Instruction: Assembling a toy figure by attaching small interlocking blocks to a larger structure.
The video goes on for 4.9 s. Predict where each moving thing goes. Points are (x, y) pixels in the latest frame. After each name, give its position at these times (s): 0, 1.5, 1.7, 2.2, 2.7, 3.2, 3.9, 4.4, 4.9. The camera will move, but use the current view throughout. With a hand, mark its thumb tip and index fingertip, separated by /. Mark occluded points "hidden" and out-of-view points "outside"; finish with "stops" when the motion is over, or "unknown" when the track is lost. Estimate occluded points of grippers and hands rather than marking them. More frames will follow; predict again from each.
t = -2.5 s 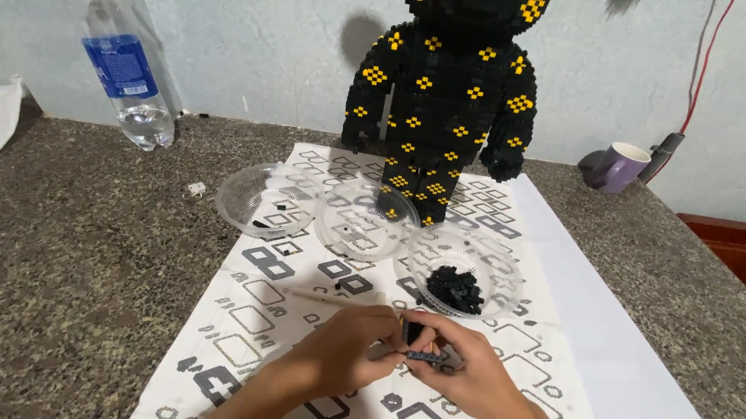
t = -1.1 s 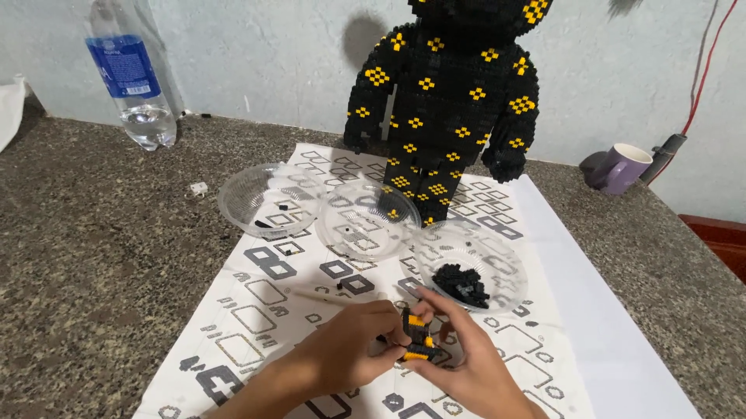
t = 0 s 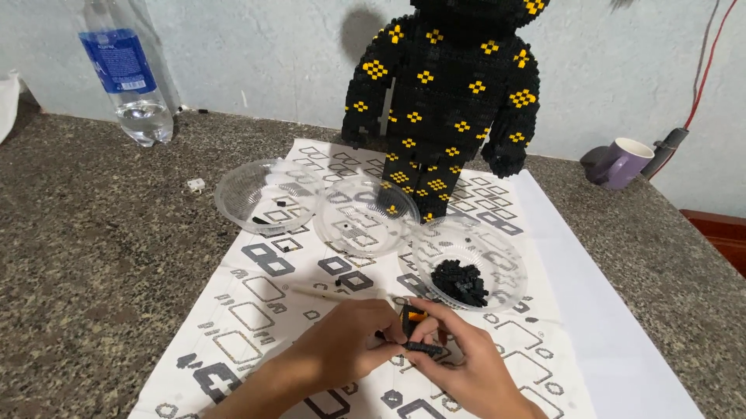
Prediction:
small black and yellow block assembly: (417, 332) (415, 331) (416, 331) (419, 335) (417, 336) (416, 337) (403, 327) (403, 324) (404, 330)
small white toy hammer: (336, 294) (376, 309) (376, 309) (414, 323) (407, 313) (406, 312) hidden hidden (314, 293)
left hand: (397, 349)/(395, 342) (353, 320)/(361, 298) (363, 308)/(357, 311) (401, 327)/(405, 335) (399, 314)/(400, 330) (396, 319)/(402, 326) (343, 291)/(354, 300) (383, 318)/(379, 312) (399, 340)/(400, 335)
right hand: (405, 355)/(409, 301) (408, 350)/(412, 292) (409, 352)/(412, 293) (408, 349)/(413, 286) (409, 352)/(414, 288) (407, 351)/(412, 291) (421, 343)/(405, 306) (439, 341)/(410, 301) (438, 341)/(414, 298)

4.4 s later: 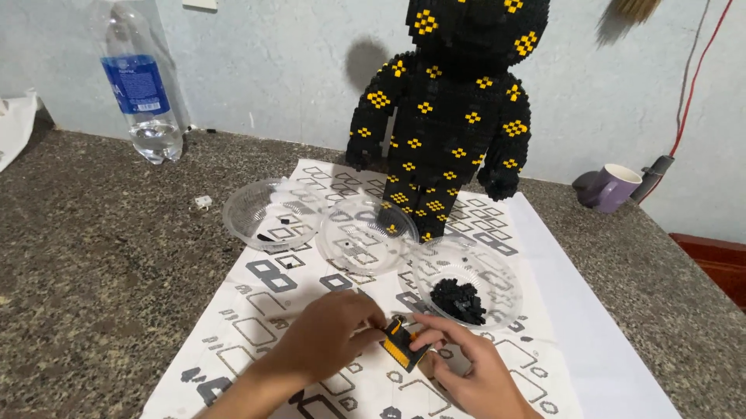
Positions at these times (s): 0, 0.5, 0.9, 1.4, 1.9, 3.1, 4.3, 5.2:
small black and yellow block assembly: (403, 342) (404, 349) (405, 354) (406, 357) (413, 347) (413, 350) (399, 344) (405, 351)
small white toy hammer: hidden (319, 310) (319, 310) (319, 310) (319, 310) (319, 310) (355, 302) (413, 332)
small black bar-shaped block: (387, 352) (392, 350) (404, 350) hidden hidden hidden hidden hidden
left hand: (384, 336)/(380, 330) (399, 358)/(400, 353) (405, 357)/(407, 344) (403, 350)/(415, 340) (398, 356)/(403, 353) (405, 363)/(397, 372) (358, 320)/(350, 316) (402, 335)/(407, 334)
right hand: (438, 360)/(409, 320) (437, 359)/(413, 317) (426, 354)/(415, 310) (414, 366)/(415, 314) (403, 372)/(415, 310) (414, 371)/(412, 315) stops

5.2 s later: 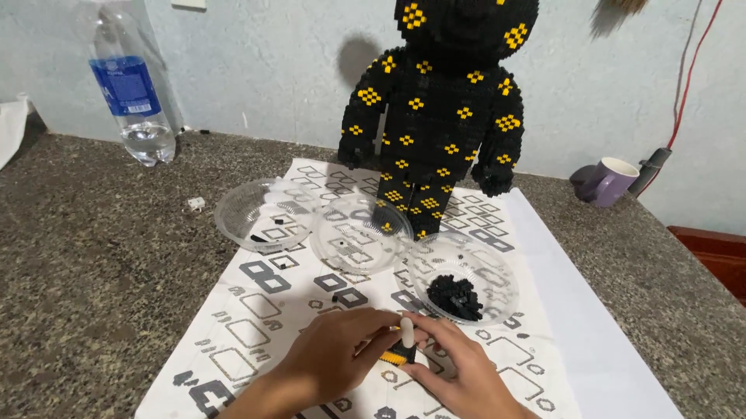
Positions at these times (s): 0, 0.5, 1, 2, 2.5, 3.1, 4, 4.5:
small white toy hammer: (403, 331) (406, 334) (407, 336) (410, 340) (405, 333) (403, 333) (394, 311) (358, 320)
left hand: (395, 334)/(400, 332) (394, 340)/(399, 339) (395, 343)/(401, 340) (399, 351)/(407, 345) (401, 337)/(378, 355) (400, 340)/(409, 337) (390, 315)/(400, 307) (352, 331)/(381, 308)

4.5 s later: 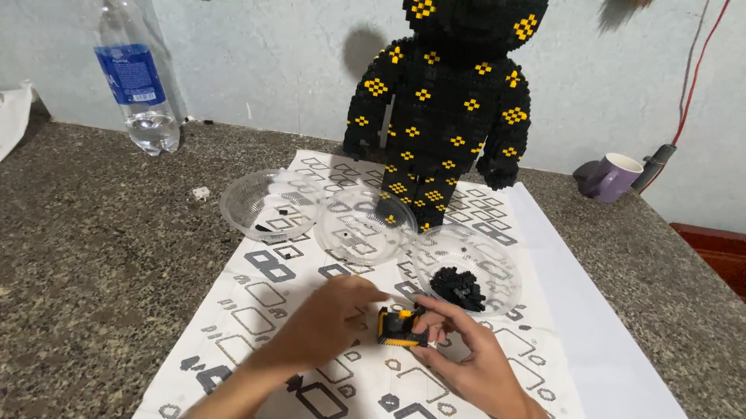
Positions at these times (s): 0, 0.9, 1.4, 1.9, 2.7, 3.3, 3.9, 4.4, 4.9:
small black and yellow block assembly: (401, 327) (406, 335) (410, 337) (412, 343) (396, 349) (404, 357) (394, 352) stops
small white toy hammer: (363, 309) (301, 323) (301, 323) (301, 323) (364, 333) (421, 342) (413, 326) (403, 339) (412, 326)
left hand: (356, 320)/(385, 299) (397, 328)/(402, 321) (401, 334)/(408, 323) (404, 337)/(407, 328) (363, 310)/(363, 301) (412, 348)/(386, 362) (400, 328)/(406, 340) (396, 346)/(407, 352) (405, 332)/(414, 335)
right hand: (414, 347)/(415, 298) (416, 357)/(429, 291) (411, 367)/(417, 315) (410, 366)/(420, 322) (404, 374)/(402, 316) (402, 370)/(406, 303) stops

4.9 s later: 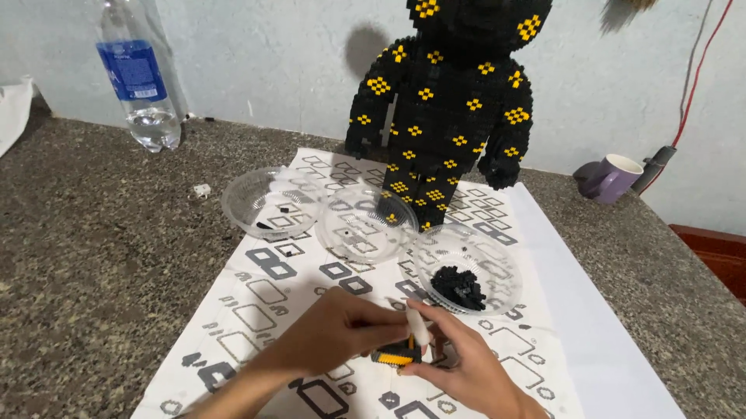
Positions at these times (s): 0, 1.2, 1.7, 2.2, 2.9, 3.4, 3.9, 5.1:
small white toy hammer: (414, 326) (330, 312) stops
clear plastic bowl of black blocks: (465, 269) (474, 275) (477, 281) (477, 282) (481, 279) (483, 280) (483, 280) (471, 286)
left hand: (406, 331)/(416, 334) (381, 373)/(399, 332) (389, 375)/(407, 339) stops
right hand: (401, 371)/(407, 301) (466, 304)/(467, 280) (465, 313)/(471, 278) (464, 316)/(468, 281) (472, 314)/(467, 280) (473, 303)/(469, 279) (474, 304)/(479, 278) (471, 324)/(448, 293)

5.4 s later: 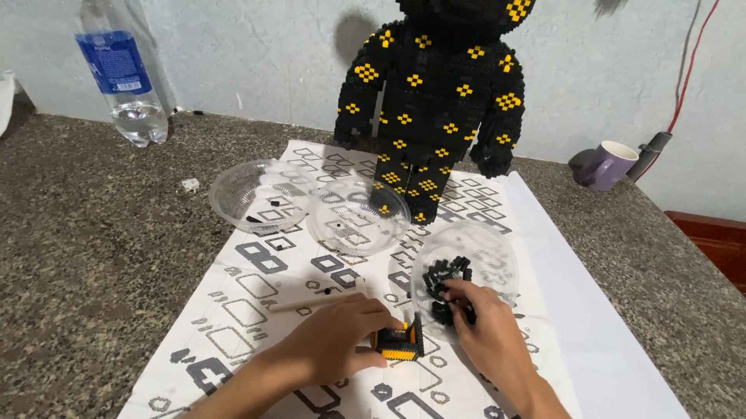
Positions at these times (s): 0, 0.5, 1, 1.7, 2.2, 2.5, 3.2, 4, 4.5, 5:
small black and yellow block assembly: (399, 340) (399, 339) (399, 340) (400, 338) (400, 347) (400, 347) (412, 344) (416, 335) (417, 330) (417, 328)
left hand: (383, 365)/(398, 330) (382, 363)/(398, 331) (383, 364)/(398, 331) (403, 347)/(406, 317) (416, 329)/(407, 330) (401, 330)/(402, 326) (398, 346)/(404, 342) stops
right hand: (459, 312)/(445, 284) (456, 310)/(448, 284) (456, 310)/(450, 283) (448, 311)/(447, 279) (416, 330)/(415, 303) (413, 342)/(411, 306) (409, 370)/(404, 314) (410, 356)/(406, 307) stops

